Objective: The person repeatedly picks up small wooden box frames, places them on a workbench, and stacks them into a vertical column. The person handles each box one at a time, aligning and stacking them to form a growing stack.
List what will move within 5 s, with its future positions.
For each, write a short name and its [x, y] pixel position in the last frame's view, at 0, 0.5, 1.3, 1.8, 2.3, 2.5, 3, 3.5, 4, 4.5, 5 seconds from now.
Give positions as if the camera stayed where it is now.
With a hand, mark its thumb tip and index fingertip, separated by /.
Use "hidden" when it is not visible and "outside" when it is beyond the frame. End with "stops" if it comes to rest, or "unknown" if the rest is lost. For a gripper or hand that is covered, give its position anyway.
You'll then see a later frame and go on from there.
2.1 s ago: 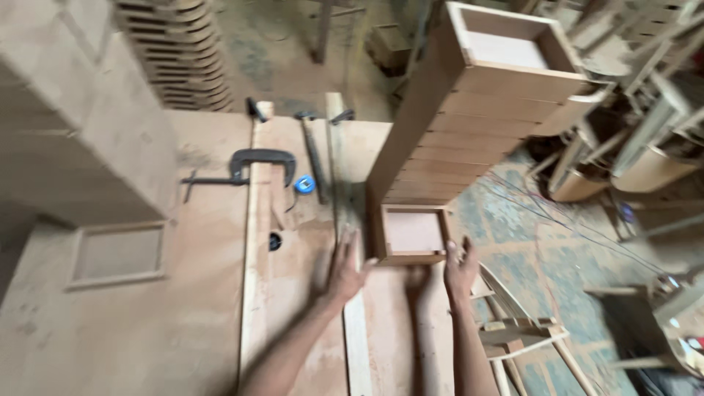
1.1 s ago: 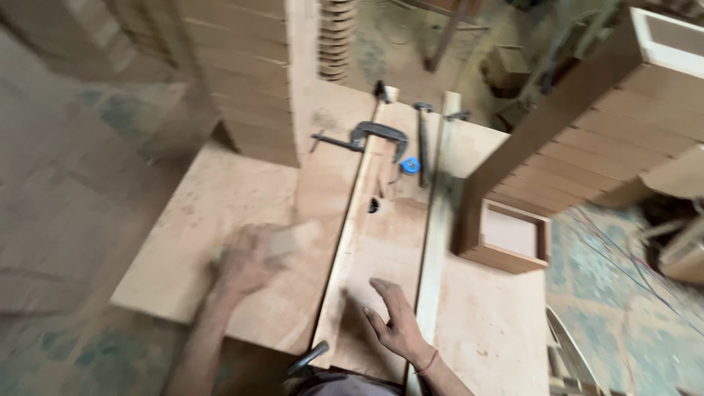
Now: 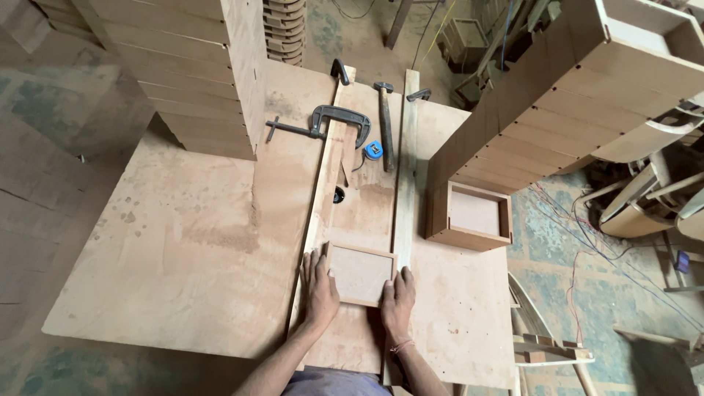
small wooden box frame: [360, 275] [358, 257] [361, 211] [362, 206] [363, 203] [365, 204] [369, 238] [375, 258] [474, 225] [485, 208] [487, 210]
left hand: [332, 269]/[322, 247] [329, 240]/[308, 221] [333, 197]/[307, 181] [333, 192]/[309, 184] [335, 187]/[313, 182] [337, 189]/[327, 175] [344, 234]/[331, 222] [358, 288]/[339, 256] [463, 247]/[447, 210] [483, 221]/[466, 185] [451, 151]/[424, 101]
right hand: [388, 280]/[398, 266] [360, 284]/[387, 256] [359, 237]/[384, 213] [358, 230]/[383, 206] [360, 226]/[385, 201] [363, 230]/[388, 205] [404, 254]/[414, 237] [411, 276]/[415, 258] [512, 235]/[520, 227] [522, 209]/[529, 201] [533, 221]/[548, 219]

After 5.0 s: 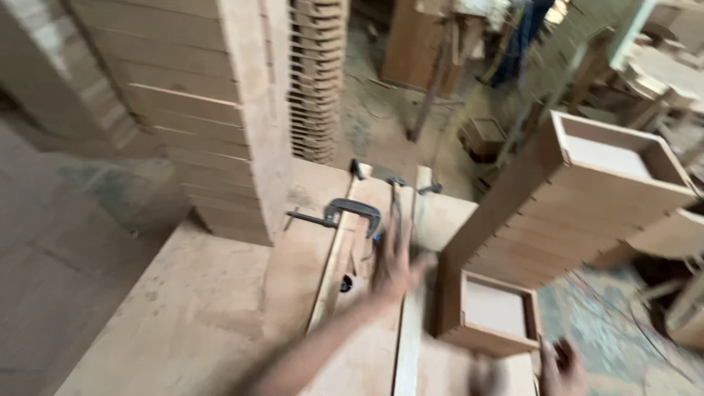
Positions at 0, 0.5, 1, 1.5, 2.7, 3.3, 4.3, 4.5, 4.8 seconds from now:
small wooden box frame: hidden outside [322, 363] [354, 384] [363, 324] [367, 306] [369, 294] stops
left hand: [436, 254]/[408, 209] outside [348, 352]/[329, 361] [331, 370]/[314, 341] [335, 306]/[314, 285] [338, 291]/[318, 274] [341, 280]/[322, 277] [340, 280]/[328, 271] [346, 284]/[351, 270]
right hand: [542, 328]/[561, 327] [514, 352]/[525, 344] outside/[390, 383] [393, 383]/[399, 371] [367, 354]/[387, 333] [367, 335]/[387, 317] [369, 323]/[389, 306] [370, 323]/[390, 306] [381, 314]/[397, 294]

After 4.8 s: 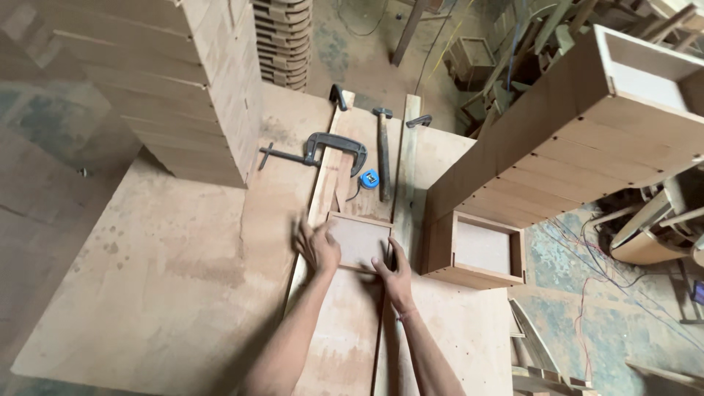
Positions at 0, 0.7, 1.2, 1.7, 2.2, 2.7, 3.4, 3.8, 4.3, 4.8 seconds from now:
small wooden box frame: [360, 242] [363, 247] [350, 299] [461, 280] [493, 244] stops
small wooden box frame: hidden hidden hidden hidden hidden hidden outside [270, 235] [339, 332] [351, 307]
left hand: [334, 231]/[339, 216] [331, 244]/[327, 226] [325, 330]/[312, 292] [447, 315]/[424, 266] [486, 270]/[469, 228] [489, 274]/[466, 226] outside [293, 249]/[265, 266] [320, 328]/[293, 296] [318, 298]/[310, 278]
right hand: [372, 260]/[388, 238] [381, 269]/[406, 246] [384, 313]/[388, 297] [507, 302]/[517, 286] [540, 252]/[545, 239] [539, 250]/[544, 236] [513, 294]/[540, 281] [400, 359]/[465, 345] [379, 338]/[390, 317] [379, 313]/[389, 300]

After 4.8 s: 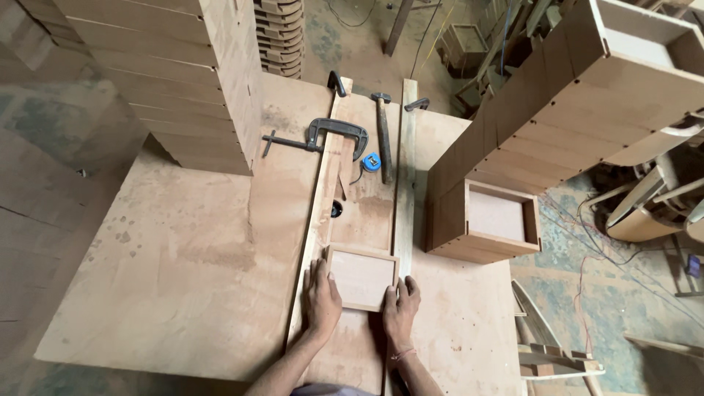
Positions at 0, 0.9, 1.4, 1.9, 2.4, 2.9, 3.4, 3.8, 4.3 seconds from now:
small wooden box frame: [362, 279] [358, 236] [358, 223] [358, 217] [361, 216] [370, 255] [383, 270] [489, 233] [521, 207]
left hand: [331, 271]/[322, 252] [330, 222]/[304, 199] [330, 215]/[311, 199] [330, 208]/[313, 205] [333, 207]/[324, 196] [341, 255]/[328, 242] [364, 304]/[336, 261] [470, 265]/[443, 213] [507, 235]/[479, 188]
right hand: [389, 285]/[398, 273] [356, 265]/[384, 231] [357, 252]/[384, 221] [355, 245]/[382, 214] [359, 244]/[386, 213] [405, 275]/[413, 257] [416, 285]/[418, 265] [525, 256]/[532, 235] [555, 222]/[557, 199]

